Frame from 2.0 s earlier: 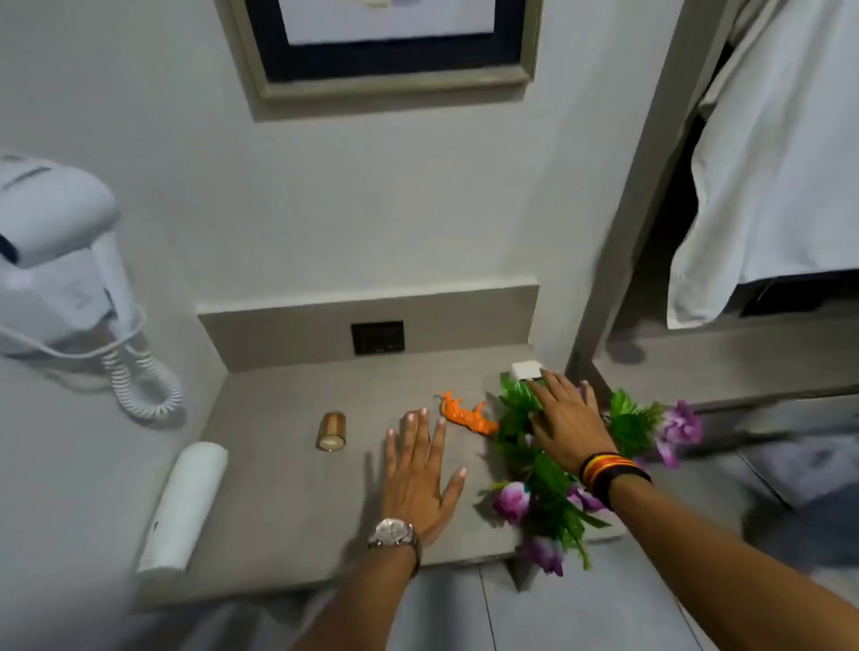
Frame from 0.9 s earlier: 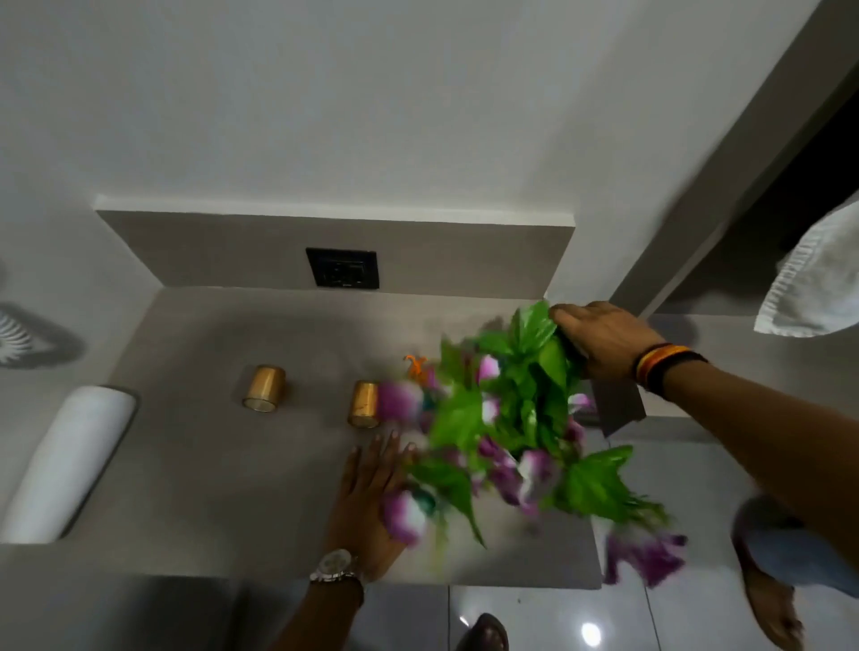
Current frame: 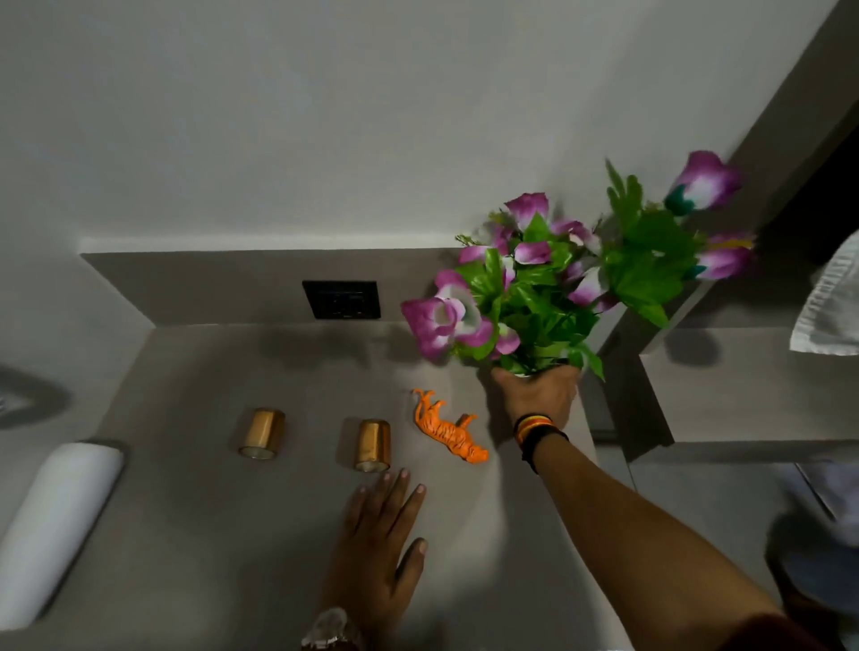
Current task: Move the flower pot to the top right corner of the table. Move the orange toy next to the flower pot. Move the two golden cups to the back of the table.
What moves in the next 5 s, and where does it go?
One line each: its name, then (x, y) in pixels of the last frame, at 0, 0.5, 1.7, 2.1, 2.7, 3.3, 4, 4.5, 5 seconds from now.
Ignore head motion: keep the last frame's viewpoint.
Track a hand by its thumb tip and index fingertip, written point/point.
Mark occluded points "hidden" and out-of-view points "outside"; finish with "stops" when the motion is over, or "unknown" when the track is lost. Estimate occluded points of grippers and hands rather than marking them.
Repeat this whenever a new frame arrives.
orange toy tiger: (448, 431) (448, 431) (464, 369) stops
golden candle cup: (372, 444) (372, 444) (372, 444) (372, 444) (372, 444) (372, 444) (367, 434) (403, 349) (386, 341)
left hand: (419, 543)/(418, 487) (417, 543)/(416, 487) (381, 535)/(374, 478) (381, 536)/(374, 479) (380, 535)/(373, 478) (380, 536)/(373, 479) (288, 522)/(286, 471) stops
right hand: (491, 365)/(544, 366) (476, 446)/(507, 423) (474, 372)/(479, 400) (493, 365)/(555, 356) (468, 386)/(495, 397) (458, 384)/(489, 380) (373, 459)/(338, 443) (377, 355)/(403, 344) (369, 374)/(396, 355)

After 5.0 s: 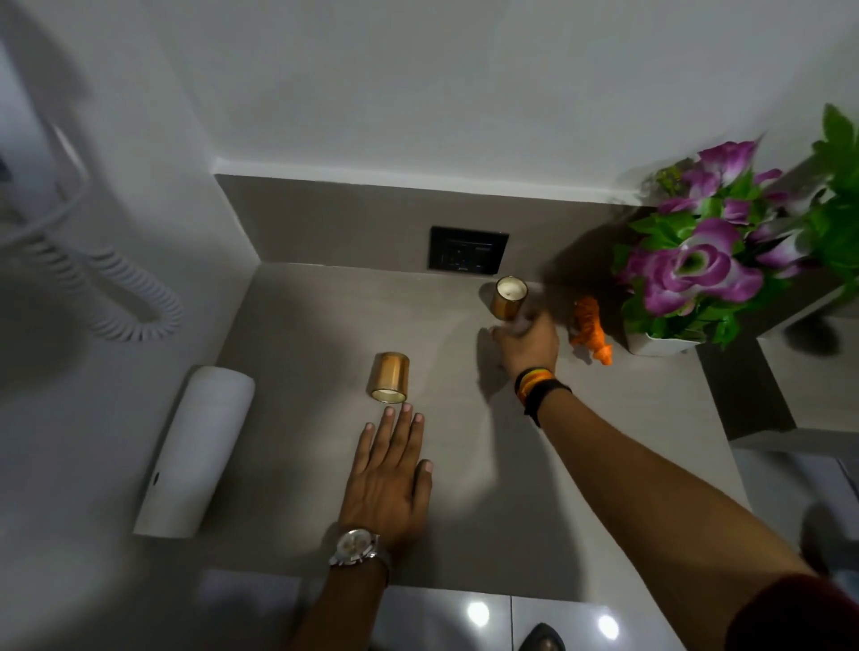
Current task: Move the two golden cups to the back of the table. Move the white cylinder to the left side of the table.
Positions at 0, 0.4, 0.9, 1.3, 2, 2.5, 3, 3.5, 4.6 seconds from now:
golden candle cup: (389, 377) (389, 377) (400, 323) (416, 287) stops
white cylinder with leaf logo: (195, 451) (195, 451) (195, 451) (195, 451) (195, 451) (203, 438) (290, 304) (260, 240) (253, 235)
left hand: (424, 463)/(417, 414) (381, 463)/(372, 416) (364, 432)/(355, 388) (364, 429)/(354, 385) (351, 444)/(339, 401) (241, 495)/(186, 486) (329, 313)/(246, 293) (284, 222)/(214, 207) (344, 359)/(315, 335)
right hand: (495, 328)/(520, 312) (444, 390)/(426, 342) (393, 341)/(400, 308) (396, 304)/(420, 281) (424, 457)/(453, 413) (427, 458)/(457, 414) (423, 440)/(449, 396) stops

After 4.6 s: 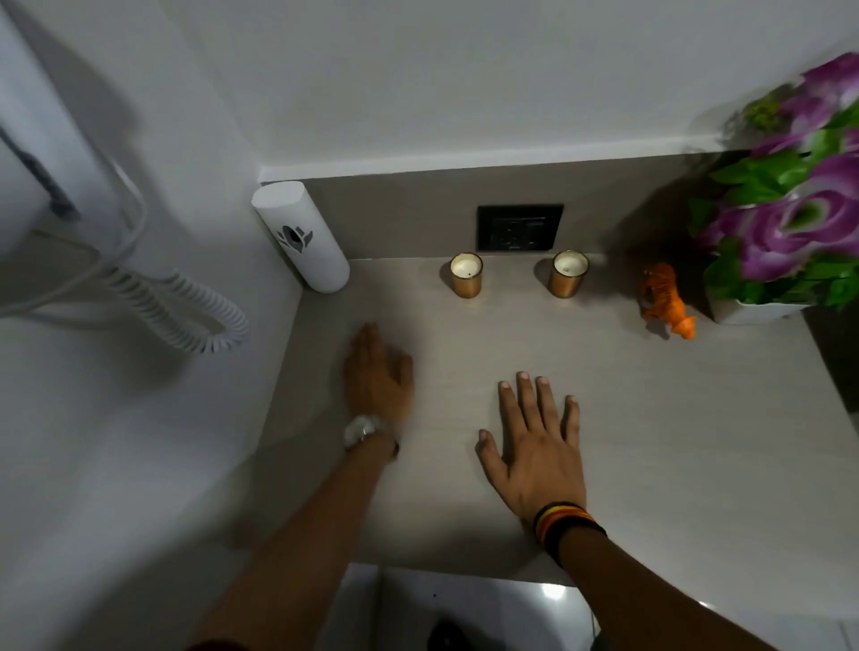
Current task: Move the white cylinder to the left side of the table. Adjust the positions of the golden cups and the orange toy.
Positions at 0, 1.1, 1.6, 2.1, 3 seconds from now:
orange toy tiger: (666, 299) (666, 299) (666, 299) (666, 299) (652, 286)
left hand: (399, 351)/(369, 329) (429, 393)/(411, 357) (428, 394)/(412, 357) (426, 397)/(413, 361) (503, 403)/(483, 363)
right hand: (485, 431)/(509, 383) (523, 289)/(559, 271) (451, 278)/(478, 257) (610, 339)/(621, 323) (647, 301)/(661, 296)

